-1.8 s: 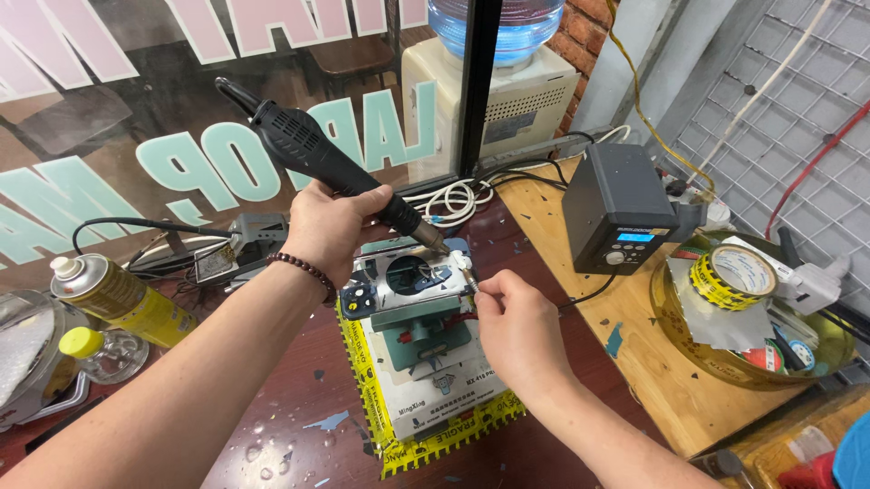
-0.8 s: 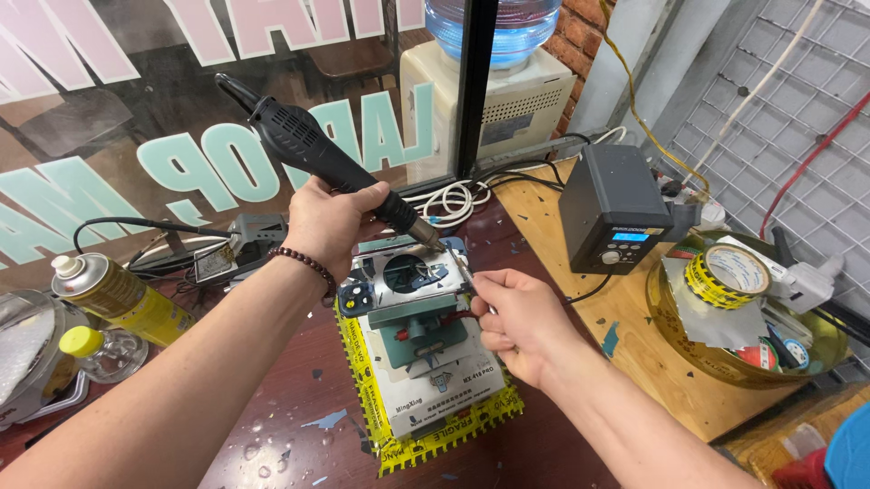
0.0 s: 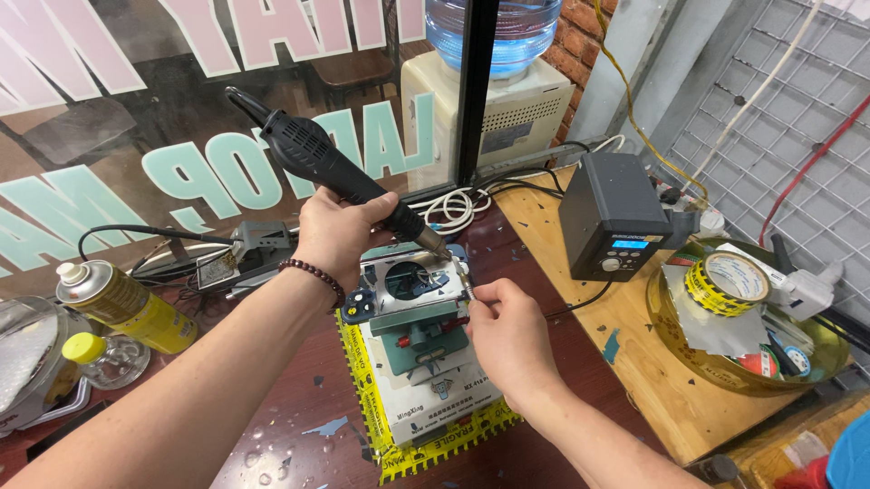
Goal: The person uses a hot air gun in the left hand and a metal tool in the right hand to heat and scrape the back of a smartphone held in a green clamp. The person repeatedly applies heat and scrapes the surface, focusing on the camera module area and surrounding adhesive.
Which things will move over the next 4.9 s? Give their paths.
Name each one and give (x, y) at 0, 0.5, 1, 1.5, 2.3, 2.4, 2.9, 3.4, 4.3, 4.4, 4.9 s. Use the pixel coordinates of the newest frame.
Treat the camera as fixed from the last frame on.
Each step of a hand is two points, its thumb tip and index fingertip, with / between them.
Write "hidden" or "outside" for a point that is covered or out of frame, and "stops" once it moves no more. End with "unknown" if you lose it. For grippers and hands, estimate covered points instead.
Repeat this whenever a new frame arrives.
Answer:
black hot air gun: (340, 173) (328, 165) (322, 176) (321, 169) (312, 165) (303, 164) (307, 172) (292, 177) (284, 179) (283, 178) (326, 169)
thin metal scraping tool: (466, 285) (475, 282) (472, 286) (468, 275) (470, 269) (475, 266) (454, 275) (455, 279) (430, 276) (432, 274) (488, 296)
left hand: (393, 197)/(376, 192) (382, 193)/(365, 185) (375, 199)/(362, 193) (376, 193)/(361, 190) (370, 190)/(352, 182) (365, 185)/(347, 180) (366, 199)/(349, 193) (349, 195)/(340, 194) (340, 199)/(329, 196) (343, 197)/(332, 194) (382, 195)/(366, 188)
right hand: (472, 304)/(471, 299) (484, 298)/(477, 293) (483, 302)/(479, 302) (475, 281)/(472, 285) (483, 273)/(483, 278) (484, 281)/(485, 284) (469, 287)/(470, 295) (472, 295)/(472, 300) (446, 291)/(452, 300) (444, 287)/(447, 291) (500, 313)/(505, 315)

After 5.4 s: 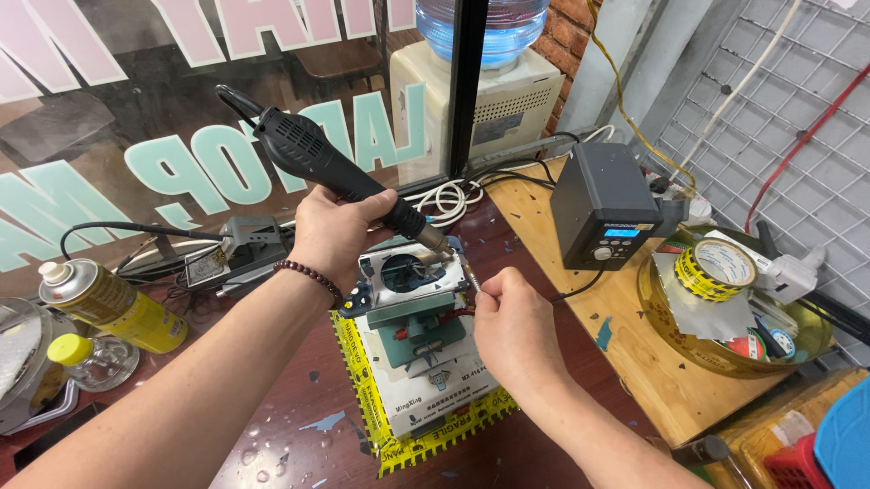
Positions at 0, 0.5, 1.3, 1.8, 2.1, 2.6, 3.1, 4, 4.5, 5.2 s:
thin metal scraping tool: (473, 280) (482, 285) (481, 285) (477, 282) (480, 271) (490, 265) (484, 266) (481, 242) (470, 264) (481, 275)
left hand: (392, 195)/(375, 188) (386, 198)/(370, 192) (386, 199)/(369, 192) (390, 196)/(373, 188) (391, 192)/(373, 186) (400, 181)/(382, 177) (395, 177)/(377, 174) (379, 182)/(364, 180) (373, 180)/(360, 178) (388, 186)/(372, 183)
right hand: (480, 293)/(486, 297) (493, 298)/(499, 303) (491, 298)/(494, 302) (486, 296)/(486, 299) (496, 279)/(498, 278) (513, 273)/(508, 271) (497, 281)/(495, 279) (495, 259)/(494, 255) (494, 282)/(489, 278) (494, 288)/(490, 274)

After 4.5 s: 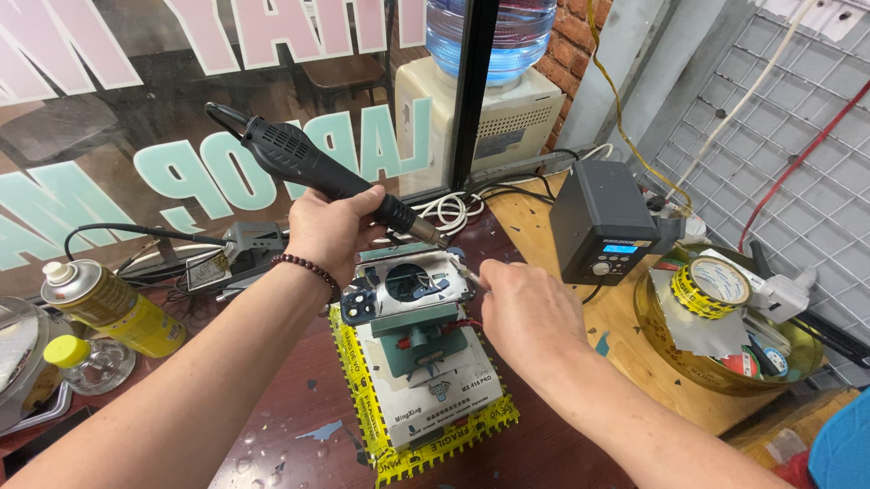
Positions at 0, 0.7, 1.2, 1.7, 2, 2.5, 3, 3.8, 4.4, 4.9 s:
right hand: (495, 294)/(490, 290) (494, 300)/(490, 286) (493, 300)/(487, 292) (490, 301)/(486, 291) (484, 303)/(483, 291) (481, 297)/(478, 292) (470, 293)/(468, 285) (479, 292)/(474, 287) (454, 292)/(456, 285) (475, 294)/(473, 281)

